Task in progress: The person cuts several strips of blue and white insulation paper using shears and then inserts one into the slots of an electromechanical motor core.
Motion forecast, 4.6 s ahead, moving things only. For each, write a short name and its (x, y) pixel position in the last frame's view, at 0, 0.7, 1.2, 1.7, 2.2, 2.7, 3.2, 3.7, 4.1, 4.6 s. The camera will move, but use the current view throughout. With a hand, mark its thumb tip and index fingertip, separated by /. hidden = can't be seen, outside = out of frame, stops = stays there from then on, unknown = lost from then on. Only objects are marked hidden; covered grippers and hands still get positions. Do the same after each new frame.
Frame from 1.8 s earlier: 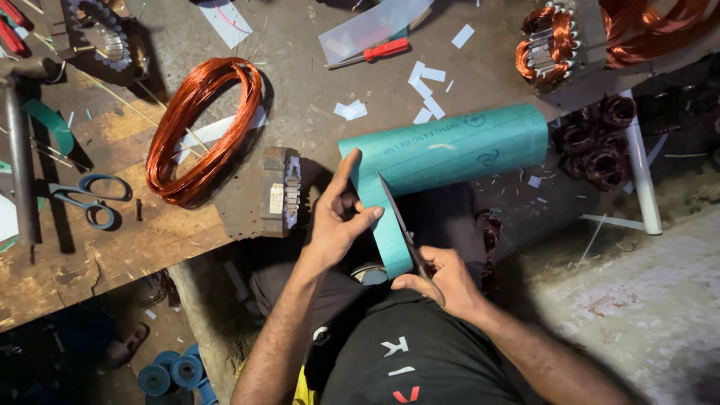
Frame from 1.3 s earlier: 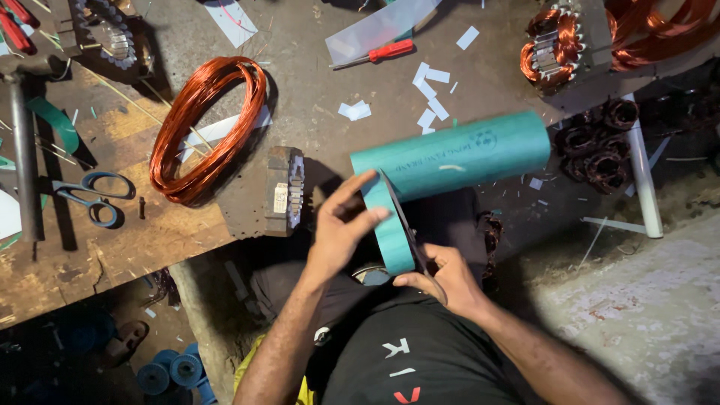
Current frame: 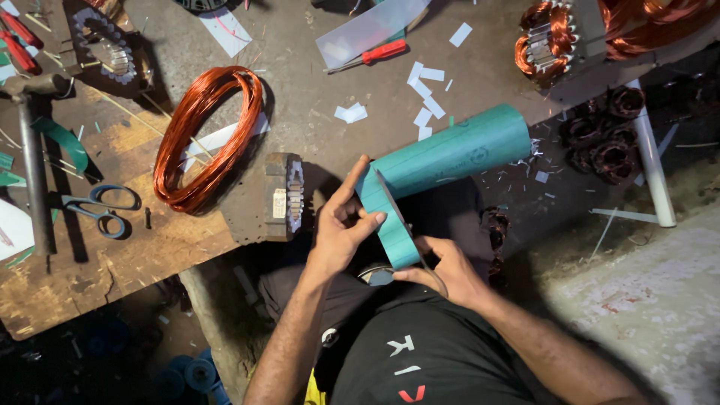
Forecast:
large metal shears: (408, 232) (410, 229) (412, 230) (468, 214) (499, 188) (455, 196) (451, 196) (452, 195) (413, 242) (408, 253)
long teal paper strip: (388, 222) (390, 220) (388, 216) (411, 185) (441, 200) (362, 176) (388, 192) (384, 189) (357, 161) (358, 151)
left hand: (384, 217)/(363, 160) (387, 220)/(369, 163) (385, 210)/(328, 141) (396, 213)/(395, 171) (369, 231)/(393, 212) (384, 224)/(384, 202) (394, 238)/(381, 192) (390, 239)/(370, 189) (373, 213)/(346, 161) (371, 210)/(345, 151)
right hand: (399, 275)/(404, 260) (398, 275)/(402, 264) (401, 278)/(405, 269) (434, 240)/(438, 244) (441, 225)/(448, 220) (422, 236)/(423, 225) (409, 250)/(411, 227) (408, 245)/(414, 223) (403, 304)/(412, 288) (395, 308)/(411, 287)

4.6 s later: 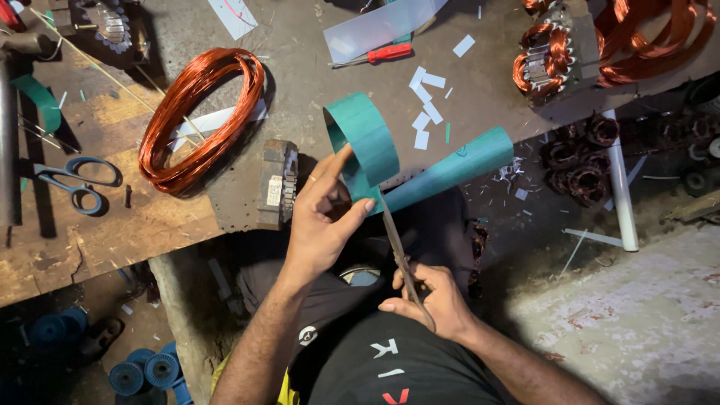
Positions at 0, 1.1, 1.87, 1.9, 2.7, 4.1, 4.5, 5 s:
long teal paper strip: (362, 149) (360, 150) (359, 153) (357, 153) (368, 166) (384, 191) (383, 198) (386, 201)
left hand: (371, 208)/(350, 147) (372, 208)/(347, 149) (371, 207)/(347, 150) (371, 207)/(347, 150) (383, 221)/(355, 160) (392, 233)/(364, 158) (391, 234)/(366, 164) (395, 225)/(366, 146)
right hand: (385, 308)/(401, 288) (388, 304)/(404, 287) (385, 303)/(403, 290) (385, 303)/(403, 291) (386, 297)/(404, 282) (389, 296)/(408, 278) (387, 293)/(398, 278) (396, 291)/(405, 264)

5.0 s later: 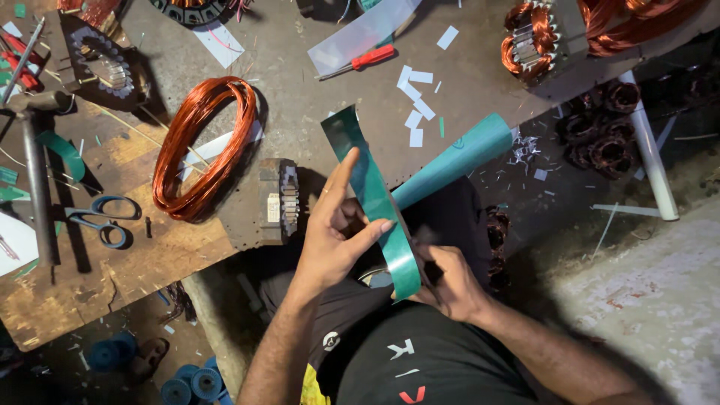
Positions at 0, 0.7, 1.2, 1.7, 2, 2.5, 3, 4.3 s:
large metal shears: (414, 247) (416, 242) (412, 242) (413, 240) (414, 232) (417, 233) (432, 215) (448, 168)
long teal paper strip: (378, 205) (388, 218) (386, 225) (390, 225) (396, 239) (403, 256) (398, 246) (380, 218)
left hand: (389, 227)/(353, 152) (396, 243)/(369, 167) (394, 229)/(364, 155) (398, 233)/(368, 160) (406, 248)/(378, 168) (409, 255)/(382, 175) (404, 248)/(370, 167) (402, 267)/(399, 243)
right hand: (399, 292)/(408, 265) (396, 282)/(399, 263) (402, 288)/(405, 264) (397, 280)/(398, 268) (395, 276)/(394, 241) (402, 265)/(398, 246) (412, 264)/(413, 255) (413, 219)/(423, 205)

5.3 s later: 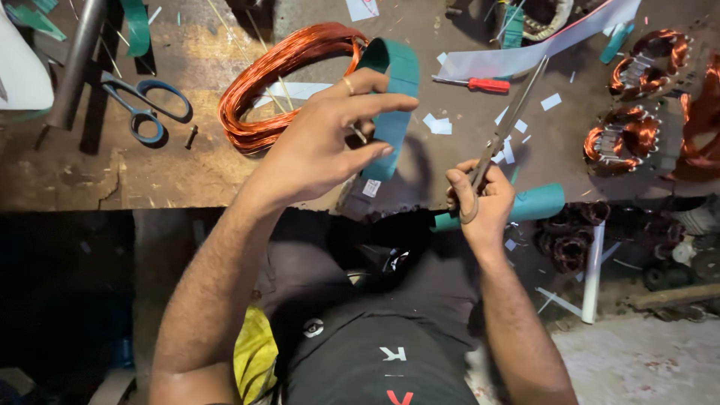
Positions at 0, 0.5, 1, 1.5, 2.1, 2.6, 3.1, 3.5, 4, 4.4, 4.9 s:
large metal shears: (495, 144) (495, 136) (492, 136) (495, 140) (551, 231) (542, 246) (446, 256) (439, 277) (430, 273) (422, 254) (415, 247)
long teal paper strip: (394, 101) (393, 94) (396, 91) (378, 90) (435, 228) (432, 263) (405, 229) (405, 233) (411, 224) (398, 200) (392, 198)
left hand: (390, 156)/(415, 102) (373, 151)/(412, 99) (375, 151)/(415, 98) (379, 171)/(314, 48) (440, 261)/(397, 196) (481, 305)/(483, 260) (448, 224)/(445, 203) (457, 232)/(455, 214) (459, 225)/(459, 209) (437, 198)/(435, 184) (436, 194)/(434, 179)
right hand: (453, 172)/(459, 170) (458, 162)/(459, 168) (456, 164)/(458, 170) (452, 167)/(457, 171) (492, 276)/(491, 234) (466, 278)/(488, 252) (416, 292)/(422, 293) (410, 319)/(424, 287) (402, 308)/(418, 305) (400, 288)/(410, 257) (390, 279)/(408, 283)

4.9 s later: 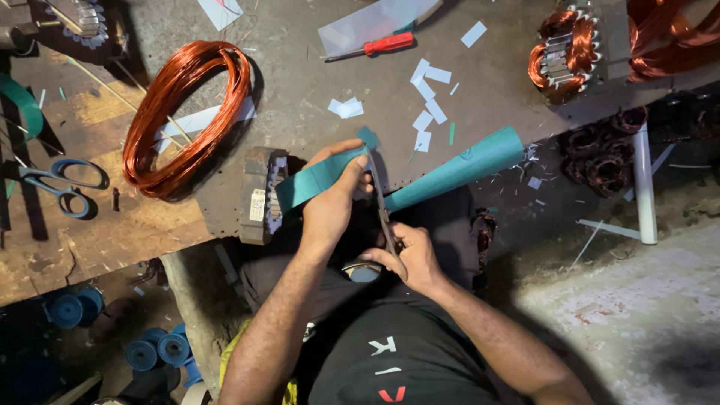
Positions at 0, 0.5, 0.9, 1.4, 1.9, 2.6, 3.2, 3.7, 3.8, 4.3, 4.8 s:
left hand: (362, 159)/(360, 143) (360, 160)/(360, 145) (362, 155)/(360, 140) (359, 163)/(358, 146) (359, 161)/(359, 145) (353, 162)/(352, 144) (361, 161)/(358, 145) (348, 162)/(351, 144) (347, 163)/(350, 143) (361, 162)/(359, 146) (358, 160)/(358, 144)
right hand: (366, 253)/(387, 251) (359, 255)/(373, 228) (362, 251)/(376, 246) (359, 255)/(368, 217) (358, 254)/(372, 232) (358, 259)/(367, 233) (355, 255)/(370, 232) (357, 255)/(372, 241) (356, 256)/(366, 218) (355, 255)/(366, 226) (357, 253)/(374, 248)

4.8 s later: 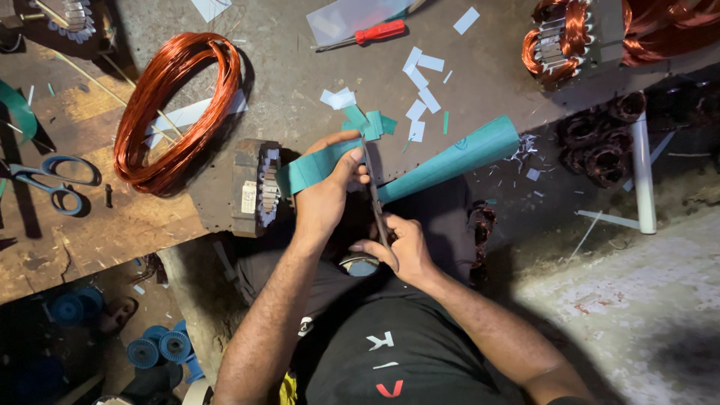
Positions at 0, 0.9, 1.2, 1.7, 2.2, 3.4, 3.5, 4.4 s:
right hand: (356, 246)/(374, 241) (355, 247)/(366, 225) (357, 246)/(371, 237) (352, 248)/(365, 219) (356, 247)/(366, 220) (352, 246)/(364, 221) (351, 247)/(365, 224) (356, 245)/(370, 238)

